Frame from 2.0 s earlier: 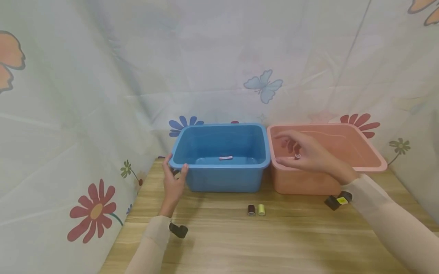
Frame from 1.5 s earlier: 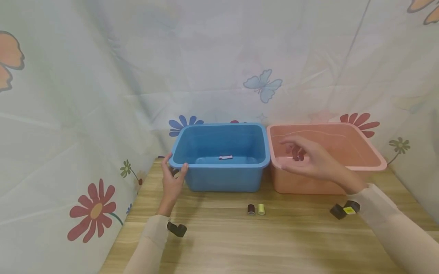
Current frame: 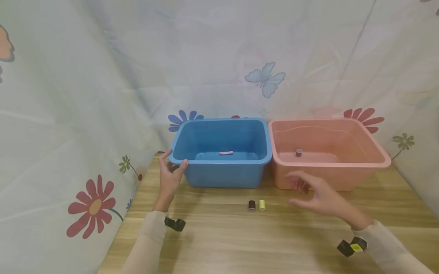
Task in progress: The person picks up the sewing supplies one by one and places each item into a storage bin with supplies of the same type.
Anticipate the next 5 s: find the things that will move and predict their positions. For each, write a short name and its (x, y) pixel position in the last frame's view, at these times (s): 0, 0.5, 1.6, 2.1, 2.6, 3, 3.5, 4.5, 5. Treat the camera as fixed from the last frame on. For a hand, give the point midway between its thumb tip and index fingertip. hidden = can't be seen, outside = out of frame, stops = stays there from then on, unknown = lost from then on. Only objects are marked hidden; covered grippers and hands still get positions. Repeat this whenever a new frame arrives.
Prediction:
right hand: (281, 188) (279, 191) (272, 197) (267, 197) (263, 198) (261, 198) (259, 200) (256, 203) (256, 204)

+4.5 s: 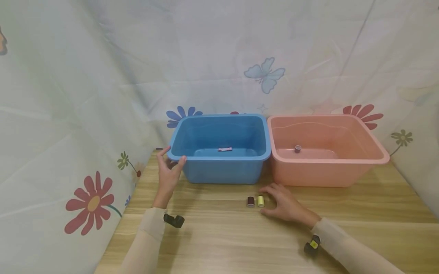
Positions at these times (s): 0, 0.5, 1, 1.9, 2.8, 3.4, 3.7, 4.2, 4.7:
yellow thread spool: (261, 201) (261, 201) (262, 202) (263, 203) (265, 203) (266, 203) (268, 202) stops
right hand: (255, 200) (255, 201) (255, 202) (257, 202) (259, 203) (260, 202) (261, 202) (262, 201) (263, 199)

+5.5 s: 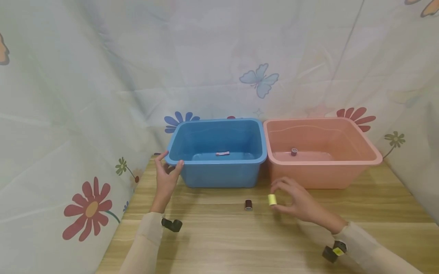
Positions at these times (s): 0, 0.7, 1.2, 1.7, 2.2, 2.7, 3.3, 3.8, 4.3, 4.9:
yellow thread spool: (272, 199) (275, 196) (277, 194) (279, 191) (281, 187) (282, 182) (286, 173) (291, 164) (296, 151) (299, 141)
right hand: (266, 199) (268, 195) (270, 193) (273, 190) (274, 187) (274, 182) (279, 173) (284, 164) (289, 153) (292, 144)

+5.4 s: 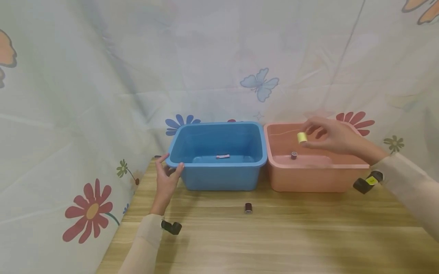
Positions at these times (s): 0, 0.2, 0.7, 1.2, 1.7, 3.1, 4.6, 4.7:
yellow thread spool: (302, 138) (302, 134) (304, 128) (303, 124) (306, 121) (314, 119) (318, 123) (318, 123)
right hand: (296, 140) (296, 136) (297, 131) (296, 128) (298, 125) (305, 123) (309, 127) (309, 127)

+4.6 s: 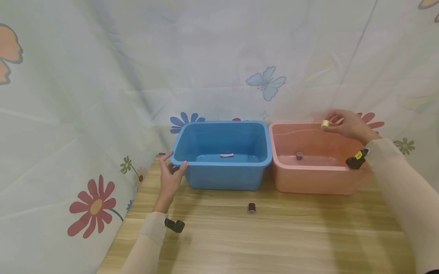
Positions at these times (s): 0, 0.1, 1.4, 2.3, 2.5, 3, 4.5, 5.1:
yellow thread spool: (325, 123) (326, 123) (326, 165) stops
right hand: (316, 127) (316, 127) (315, 124) (310, 124) (309, 124) (306, 126) (300, 132) (298, 134)

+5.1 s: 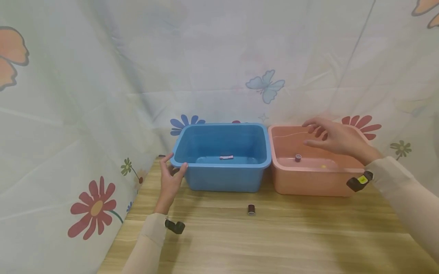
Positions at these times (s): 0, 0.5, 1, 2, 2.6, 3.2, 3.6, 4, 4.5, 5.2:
right hand: (297, 136) (294, 139) (289, 142) (281, 149) (278, 154) (274, 163) (272, 168) (269, 173) (265, 179) (260, 187)

